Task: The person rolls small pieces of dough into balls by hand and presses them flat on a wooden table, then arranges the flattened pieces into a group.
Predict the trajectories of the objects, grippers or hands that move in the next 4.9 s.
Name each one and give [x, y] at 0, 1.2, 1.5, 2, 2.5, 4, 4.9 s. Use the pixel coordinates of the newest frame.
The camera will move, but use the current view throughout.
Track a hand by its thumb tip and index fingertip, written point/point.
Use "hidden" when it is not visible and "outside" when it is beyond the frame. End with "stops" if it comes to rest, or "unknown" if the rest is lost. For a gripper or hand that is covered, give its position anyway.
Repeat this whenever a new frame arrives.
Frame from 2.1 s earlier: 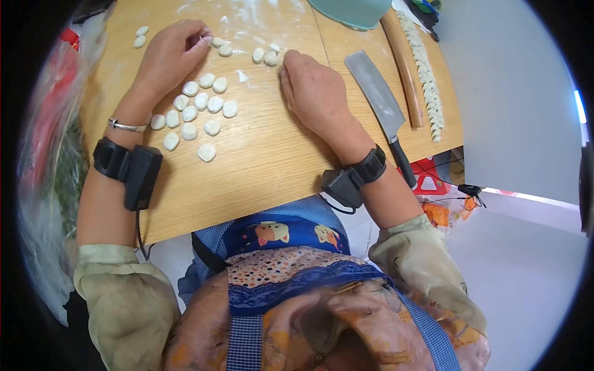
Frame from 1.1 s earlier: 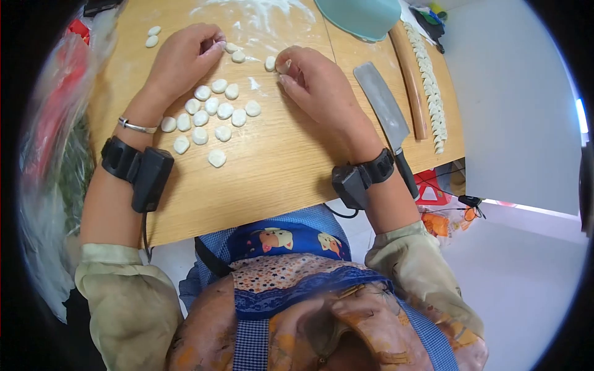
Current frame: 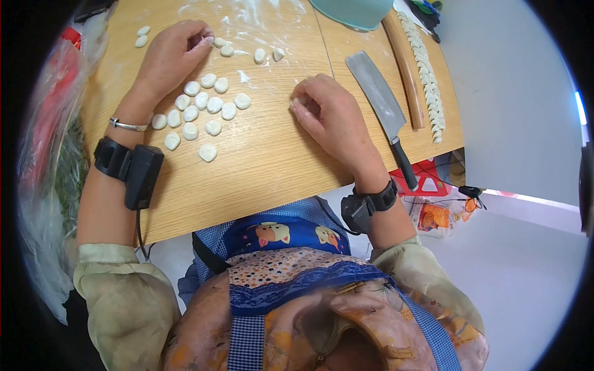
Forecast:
small white dough piece: [278, 55] [278, 55] [278, 55] [278, 55] [278, 55] [300, 91] [308, 99]
right hand: [295, 107]/[301, 102] [292, 72]/[296, 52] [285, 78]/[292, 52] [291, 70]/[297, 45] [319, 60]/[314, 51] [299, 101]/[304, 92] [305, 105]/[316, 98]

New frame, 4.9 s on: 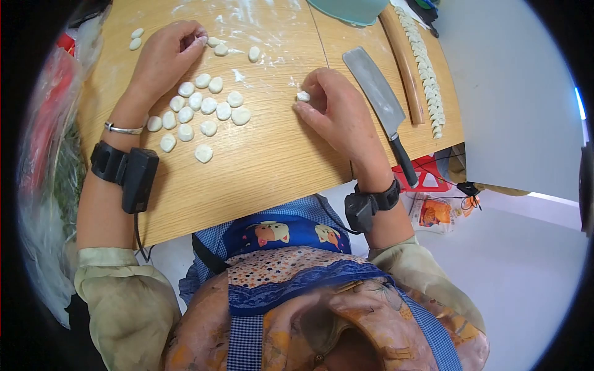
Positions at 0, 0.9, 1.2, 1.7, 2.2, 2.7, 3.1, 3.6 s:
small white dough piece: [303, 96] [303, 95] [304, 96] [306, 98] [305, 98] [303, 99] [303, 99] [290, 102]
right hand: [300, 102]/[311, 95] [300, 101]/[309, 96] [300, 100]/[309, 96] [301, 95]/[307, 90] [288, 60]/[292, 50] [290, 60]/[293, 50] [291, 60]/[293, 52] [298, 76]/[300, 79]

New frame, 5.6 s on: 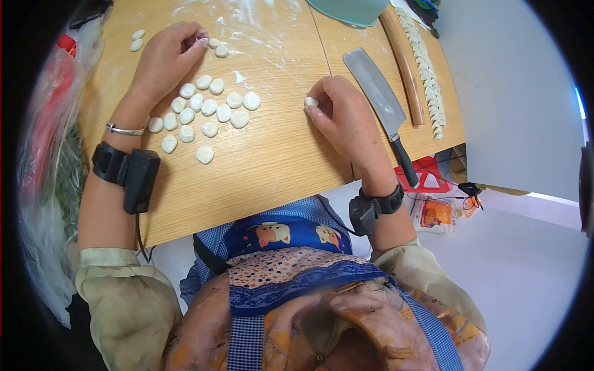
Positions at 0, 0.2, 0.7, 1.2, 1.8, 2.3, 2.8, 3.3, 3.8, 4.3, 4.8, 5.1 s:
small white dough piece: [222, 51] [222, 51] [222, 51] [222, 51] hidden hidden [248, 72] [277, 105] stops
left hand: [203, 41]/[199, 36] [204, 41]/[200, 36] [203, 41]/[199, 36] [204, 41]/[200, 37] [267, 83]/[273, 69] [240, 76]/[240, 65] [262, 74]/[252, 67] [298, 89]/[292, 80] [303, 68]/[307, 52] [313, 77]/[314, 59] [256, 79]/[255, 72] [237, 42]/[223, 38]
right hand: [310, 107]/[319, 100] [305, 78]/[313, 66] [292, 68]/[288, 56] [296, 61]/[293, 55] [330, 36]/[309, 47] [327, 38]/[309, 51] [333, 37]/[316, 51] [324, 35]/[309, 47] [332, 33]/[313, 44] [328, 33]/[310, 42] [331, 36]/[316, 48] [332, 35]/[317, 48]

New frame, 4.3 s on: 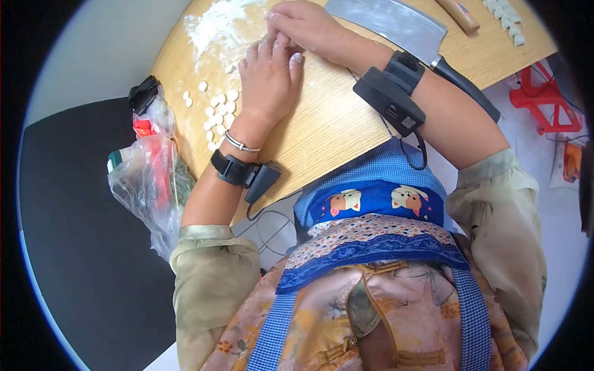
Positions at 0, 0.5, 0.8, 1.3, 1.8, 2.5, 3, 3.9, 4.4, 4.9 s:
small white dough piece: [230, 69] [231, 69] [232, 69] [271, 84] [273, 88] [272, 85] [271, 83] [271, 93] stops
left hand: [295, 54]/[288, 37] [258, 86]/[252, 82] [236, 66]/[227, 70] [277, 85]/[267, 76] [279, 93]/[272, 83] [282, 59]/[277, 42] [273, 50]/[274, 41] [271, 98]/[265, 90] [277, 102]/[268, 95] [282, 68]/[270, 44]
right hand: [264, 18]/[268, 31] [266, 20]/[270, 35] [266, 17]/[272, 34] [265, 22]/[269, 35] [265, 23]/[270, 36] [263, 23]/[267, 33] [262, 24]/[267, 35] [264, 27]/[272, 36] stops

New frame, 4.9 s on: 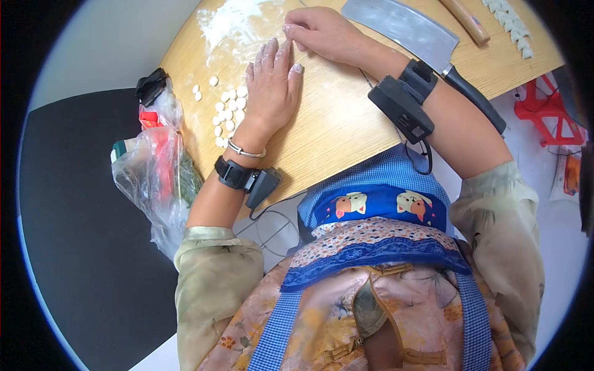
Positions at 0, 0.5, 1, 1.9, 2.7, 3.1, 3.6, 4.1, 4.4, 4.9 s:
small white dough piece: [286, 96] [286, 96] [286, 97] [286, 97] [268, 94] [259, 92] [266, 85] [287, 88] stops
small white dough piece: hidden hidden hidden hidden hidden [245, 90] [256, 78] [271, 77] [277, 74] [294, 69]
left hand: [296, 67]/[285, 42] [299, 55]/[288, 33] [253, 70]/[253, 48] [202, 79]/[196, 68] [205, 78]/[226, 67] [201, 80]/[229, 70] [207, 78]/[232, 73] stops
right hand: [282, 28]/[285, 33] [284, 31]/[284, 33] [280, 31]/[288, 37] [284, 46]/[290, 45] [234, 83]/[226, 68] [238, 83]/[234, 78] [267, 90]/[256, 70] [283, 77]/[282, 67] [275, 75]/[278, 66] [295, 76]/[291, 66]

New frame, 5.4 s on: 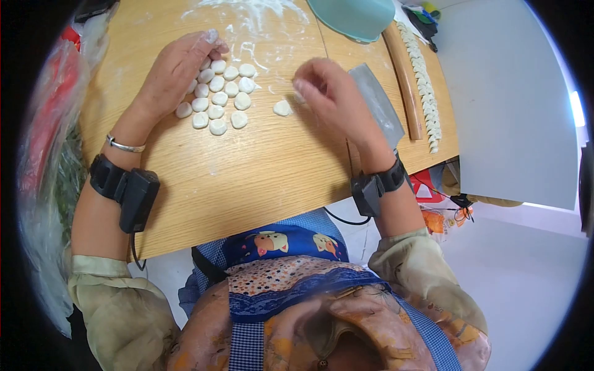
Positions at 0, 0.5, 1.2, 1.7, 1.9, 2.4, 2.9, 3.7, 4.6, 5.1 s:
small white dough piece: [282, 109] [282, 109] [282, 109] [292, 109] [296, 111] hidden hidden [295, 108] stops
small white dough piece: [300, 96] [300, 96] [299, 96] [263, 48] stops
right hand: [296, 87]/[301, 84] [274, 57]/[273, 37] [305, 103]/[315, 99] [291, 112]/[301, 104] [299, 117]/[309, 107] [295, 108]/[304, 103] [273, 76]/[275, 63] [282, 68]/[278, 56] [258, 90]/[256, 81] [286, 110]/[291, 100]

